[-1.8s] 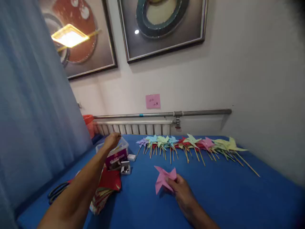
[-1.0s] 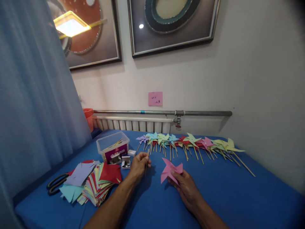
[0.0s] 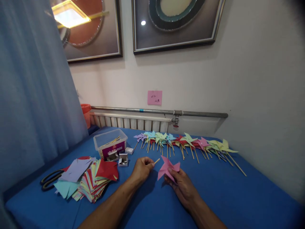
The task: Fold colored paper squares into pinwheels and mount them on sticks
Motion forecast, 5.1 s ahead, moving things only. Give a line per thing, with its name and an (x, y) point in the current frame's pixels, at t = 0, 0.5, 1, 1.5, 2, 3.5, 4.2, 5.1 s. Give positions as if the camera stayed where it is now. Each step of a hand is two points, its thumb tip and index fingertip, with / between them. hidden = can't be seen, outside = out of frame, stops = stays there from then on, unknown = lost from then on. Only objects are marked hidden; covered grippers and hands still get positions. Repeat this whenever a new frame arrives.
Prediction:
pink paper pinwheel: (168, 168) (165, 168) (165, 169) (166, 170) (166, 170) (167, 170) (173, 166) (171, 153)
thin wooden stick: (154, 163) hidden hidden hidden hidden hidden (162, 176) (164, 165)
left hand: (156, 164)/(153, 166) (163, 171)/(158, 173) (164, 172)/(158, 175) (164, 173)/(158, 176) (162, 173)/(159, 176) (162, 172)/(161, 176) (159, 177)/(159, 179) (161, 171)/(158, 172)
right hand: (167, 167)/(169, 167) (164, 167)/(165, 167) (164, 168)/(164, 167) (164, 168)/(164, 168) (164, 168)/(164, 169) (164, 168)/(165, 168) (171, 164)/(174, 165) (164, 167)/(165, 173)

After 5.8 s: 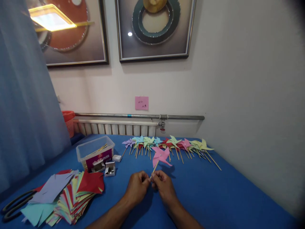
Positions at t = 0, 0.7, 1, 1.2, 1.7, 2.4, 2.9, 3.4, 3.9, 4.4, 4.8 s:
pink paper pinwheel: (161, 156) (158, 154) (158, 154) (160, 154) (187, 142) (193, 143) stops
thin wooden stick: (154, 169) (154, 168) (154, 168) (155, 168) (189, 154) (196, 152) (198, 154) stops
left hand: (148, 178)/(148, 183) (148, 179)/(149, 185) (148, 179)/(149, 185) (148, 179)/(149, 185) (150, 185)/(150, 189) (150, 186)/(151, 192) (146, 180)/(147, 185) (139, 174)/(139, 175) (137, 171)/(137, 174) (92, 188)/(92, 187) (91, 184)/(92, 186)
right hand: (150, 172)/(153, 177) (150, 175)/(153, 178) (150, 175)/(153, 178) (150, 175)/(153, 179) (189, 160)/(187, 162) (198, 155)/(197, 157) (151, 177)/(153, 186) (134, 193)/(137, 204) (135, 190)/(140, 200) stops

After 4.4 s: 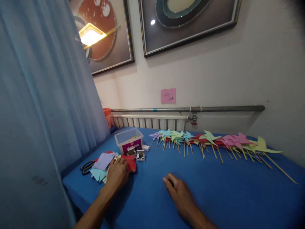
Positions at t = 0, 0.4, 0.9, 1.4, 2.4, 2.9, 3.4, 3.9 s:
red paper square: (130, 162) (129, 162) (127, 151) (175, 161) (177, 165) (177, 168) (178, 168) (177, 170)
left hand: (128, 168)/(128, 167) (127, 164)/(128, 167) (120, 151)/(122, 152) (166, 154)/(162, 157) (175, 161)/(169, 162) (175, 162)/(171, 163) (174, 158)/(170, 163) (177, 164)/(175, 163)
right hand: (163, 177)/(169, 187) (163, 177)/(169, 187) (163, 177)/(168, 187) (189, 158)/(175, 157) (181, 162)/(180, 164) (183, 160)/(177, 161) (182, 162)/(181, 162) (180, 163)/(178, 165)

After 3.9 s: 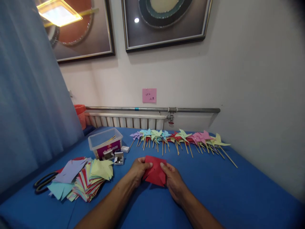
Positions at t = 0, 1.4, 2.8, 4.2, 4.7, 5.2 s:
red paper square: (155, 170) (155, 160) (156, 168) stops
left hand: (155, 164)/(154, 162) (149, 157)/(150, 155) (157, 166)/(155, 161) (156, 170)/(157, 165) (155, 169)/(156, 163) (153, 169)/(155, 163)
right hand: (159, 162)/(156, 164) (164, 157)/(158, 165) (164, 158)/(164, 163) (161, 167)/(164, 162) (167, 158)/(166, 159) (161, 166)/(162, 161)

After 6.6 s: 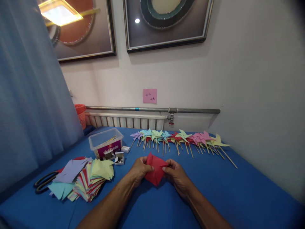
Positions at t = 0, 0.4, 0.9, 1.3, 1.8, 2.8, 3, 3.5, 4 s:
left hand: (156, 169)/(157, 164) (154, 170)/(156, 164) (155, 170)/(157, 165) (155, 170)/(157, 164) (155, 167)/(156, 162) (156, 164)/(156, 161) (156, 164)/(155, 161) (158, 164)/(156, 162) (155, 162)/(151, 162)
right hand: (161, 167)/(165, 166) (162, 166)/(164, 164) (163, 167)/(165, 165) (166, 163)/(167, 163) (162, 163)/(163, 167) (158, 165)/(156, 164) (158, 165)/(156, 162) (158, 164)/(156, 163) (159, 164)/(157, 166)

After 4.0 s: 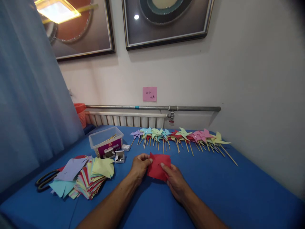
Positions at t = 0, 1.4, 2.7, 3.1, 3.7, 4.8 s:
left hand: (155, 159)/(151, 160) (156, 165)/(158, 165) (158, 161)/(154, 164) (158, 162)/(154, 164) (160, 165)/(153, 165) (159, 168)/(152, 167)

